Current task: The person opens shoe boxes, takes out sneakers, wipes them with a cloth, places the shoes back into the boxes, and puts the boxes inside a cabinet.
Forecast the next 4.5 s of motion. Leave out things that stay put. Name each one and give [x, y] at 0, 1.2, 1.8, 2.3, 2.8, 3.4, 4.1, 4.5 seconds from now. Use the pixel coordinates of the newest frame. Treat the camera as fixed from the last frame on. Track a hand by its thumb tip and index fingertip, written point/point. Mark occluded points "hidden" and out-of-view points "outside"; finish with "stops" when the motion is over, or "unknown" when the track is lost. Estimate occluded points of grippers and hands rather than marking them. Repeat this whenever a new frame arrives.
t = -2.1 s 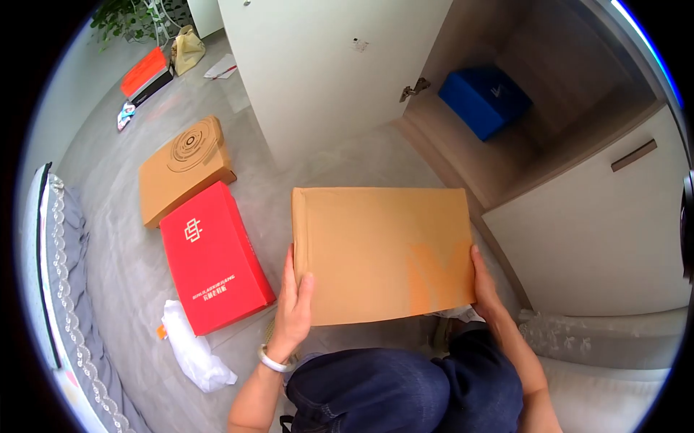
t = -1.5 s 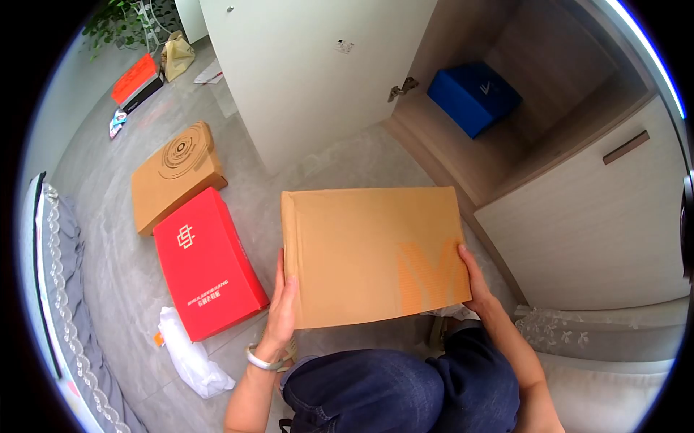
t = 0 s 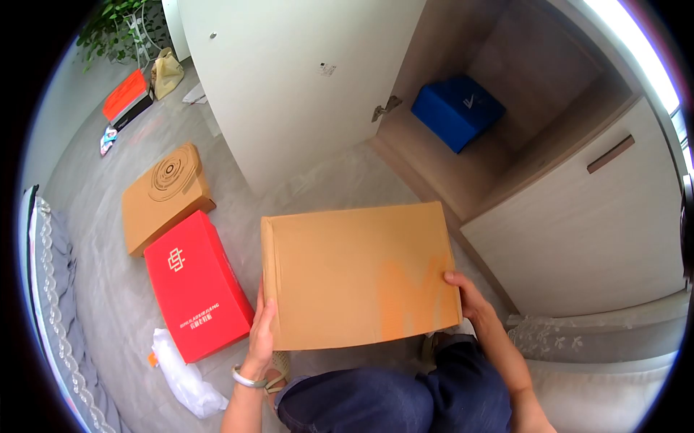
brown shoe box with orange logo: [360, 276] [464, 121] [469, 97] [466, 90] stops
red shoe box: [197, 286] [197, 286] [197, 286] [197, 286] [197, 286] [197, 286] [176, 297] [186, 309]
left hand: [269, 299]/[268, 277] [283, 227]/[309, 231] [295, 249]/[314, 254] [286, 291]/[282, 278] [320, 342]/[309, 298] [289, 320]/[269, 286] [150, 389]/[134, 377] [159, 379]/[148, 371]
right hand: [447, 271]/[425, 271] [495, 162]/[466, 157] [476, 127]/[499, 135] [451, 129]/[472, 120] [472, 131]/[480, 112] [335, 257]/[326, 231] stops

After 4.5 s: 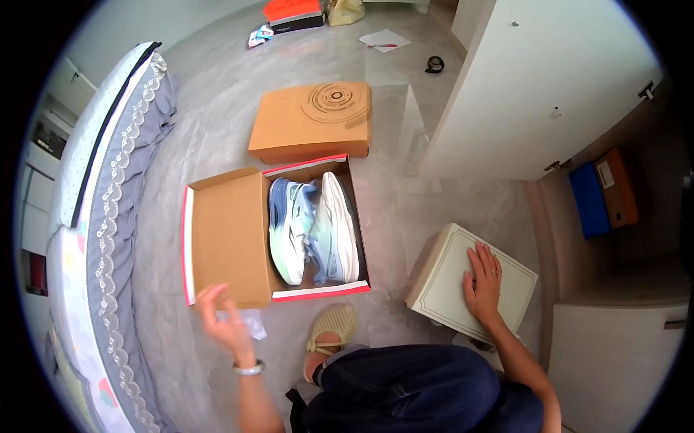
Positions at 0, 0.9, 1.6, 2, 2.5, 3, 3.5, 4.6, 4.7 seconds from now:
white and blue sneaker: [334, 229] [450, 244] [554, 379] [528, 423] [499, 417] [501, 421] [516, 391] [508, 288] [508, 289]
white cloth: [477, 349] [477, 349] [477, 349] [477, 349] [477, 349] [477, 349] [477, 349] [483, 360] [482, 362]
left hand: [224, 294]/[216, 280] [397, 288]/[397, 293] [566, 351]/[584, 340] [563, 373]/[566, 357] [521, 375]/[517, 360] [533, 376]/[529, 364] [536, 368]/[540, 359] [488, 313]/[458, 306] [495, 305]/[459, 305]
right hand: [470, 274]/[472, 250] [470, 280]/[480, 254] [558, 309]/[534, 292] [535, 337]/[524, 325] [525, 373]/[521, 362] [534, 377]/[530, 369] [537, 347]/[541, 342] [485, 359]/[501, 341] [481, 355]/[498, 340]

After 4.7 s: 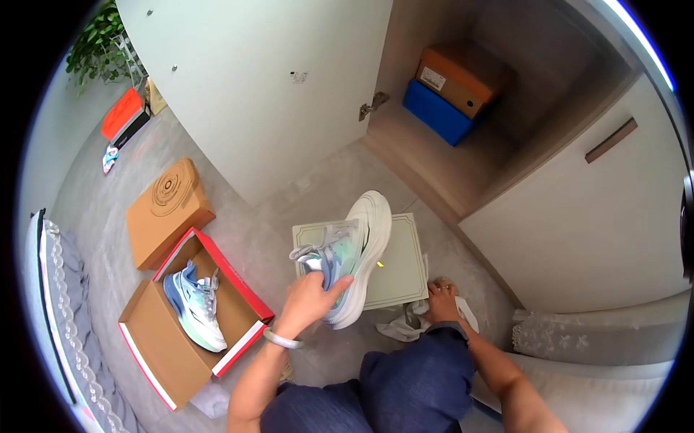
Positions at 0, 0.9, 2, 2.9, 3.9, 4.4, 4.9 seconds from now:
white and blue sneaker: [348, 257] [329, 258] [318, 294] [248, 249] [230, 236] [189, 276] [181, 287]
white cloth: [423, 318] [354, 230] [346, 273] hidden [150, 417] [239, 387] hidden
left hand: [349, 277]/[324, 295] [329, 297]/[322, 297] [355, 296]/[355, 301] [297, 370]/[277, 330] [197, 344]/[207, 318] [166, 338]/[173, 307] [171, 349]/[176, 324]
right hand: [419, 312]/[425, 290] [366, 270]/[356, 250] [357, 291]/[342, 271] [274, 430]/outside [282, 369]/[238, 382] [318, 351]/[282, 361] [220, 340]/[188, 338]

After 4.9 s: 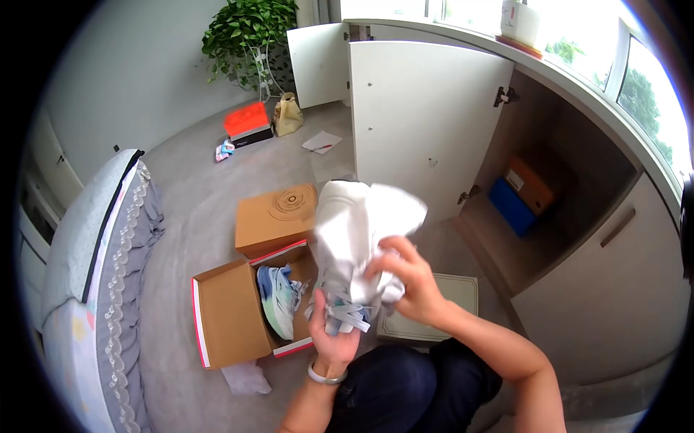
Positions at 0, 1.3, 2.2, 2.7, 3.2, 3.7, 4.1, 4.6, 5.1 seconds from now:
white and blue sneaker: [343, 260] [388, 286] [399, 305] [395, 315] [416, 298] [425, 292] stops
white and blue sneaker: [279, 300] [279, 300] [279, 300] [279, 300] [279, 300] [279, 300] [278, 301] [273, 283] [374, 269]
white cloth: [374, 238] [329, 309] [416, 325] [397, 320] [454, 265] [498, 262] [509, 265] [437, 243] [437, 231]
left hand: [314, 294]/[335, 278] [395, 342]/[399, 322] [414, 354]/[422, 327] [384, 362]/[389, 352] [408, 331]/[411, 320] [317, 277]/[310, 261] [299, 303]/[290, 287] [267, 272]/[257, 274] [366, 322]/[362, 306]
right hand: [381, 288]/[372, 275] [362, 347]/[338, 339] [425, 326]/[414, 311] [409, 334]/[399, 324] [463, 254]/[468, 245] [521, 254]/[531, 248] [535, 259]/[547, 254] [441, 266]/[449, 249] [439, 228]/[441, 209]

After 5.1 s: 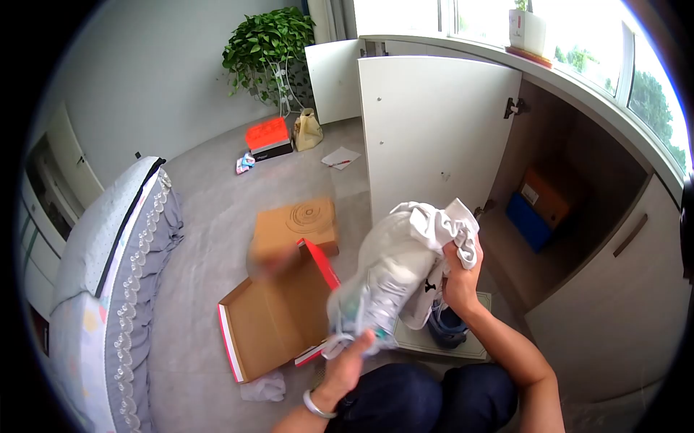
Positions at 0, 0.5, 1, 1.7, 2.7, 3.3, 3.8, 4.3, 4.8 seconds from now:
white and blue sneaker: [382, 281] [377, 295] [353, 300] [359, 304] [315, 263] [308, 272] [339, 284] [354, 307] [303, 288]
white cloth: [442, 244] [465, 255] [375, 301] [407, 259] [350, 328] [374, 338] [427, 252] [378, 296] [388, 323]
left hand: [369, 332]/[367, 317] [406, 346]/[401, 343] [389, 341]/[385, 334] [359, 342]/[360, 335] [281, 318]/[303, 297] [276, 312]/[288, 288] [360, 326]/[357, 314] [393, 346]/[396, 323] [322, 307]/[311, 302]
right hand: [444, 241]/[447, 222] [468, 254]/[473, 236] [378, 347]/[363, 321] [417, 257]/[422, 237] [369, 365]/[352, 353] [372, 322]/[359, 315] [420, 262]/[422, 248] [364, 344]/[346, 324] [386, 317]/[383, 311]

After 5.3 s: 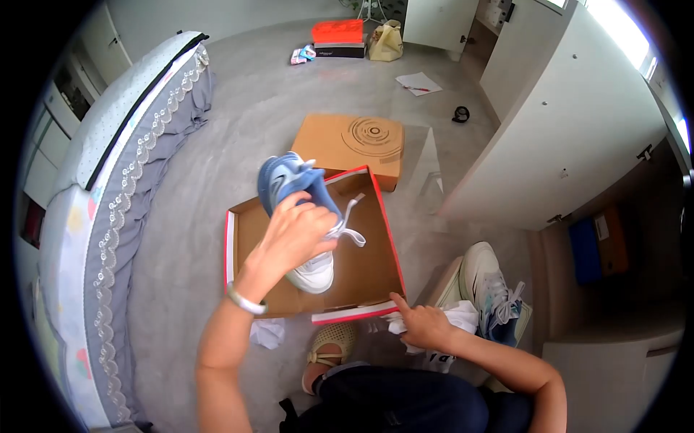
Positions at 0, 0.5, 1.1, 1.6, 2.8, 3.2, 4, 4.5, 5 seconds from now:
white and blue sneaker: [491, 294] [491, 294] [491, 294] [493, 303] [392, 255] [393, 255] [432, 254] [393, 248] [379, 251]
white and blue sneaker: [300, 222] [344, 251] [363, 253] stops
white cloth: [442, 327] [449, 329] [478, 353] [493, 365] [477, 332] stops
left hand: [332, 240]/[325, 229] [373, 256]/[372, 247] [390, 287]/[396, 272] [411, 329]/[427, 309] [402, 272]/[379, 254] [330, 281]/[364, 258] [424, 288]/[408, 244] [396, 281]/[364, 264] [387, 278]/[353, 266]
right hand: [402, 333]/[394, 293] [415, 346]/[408, 316] [476, 364]/[469, 329] [505, 345]/[510, 336] [483, 339]/[485, 317] stops

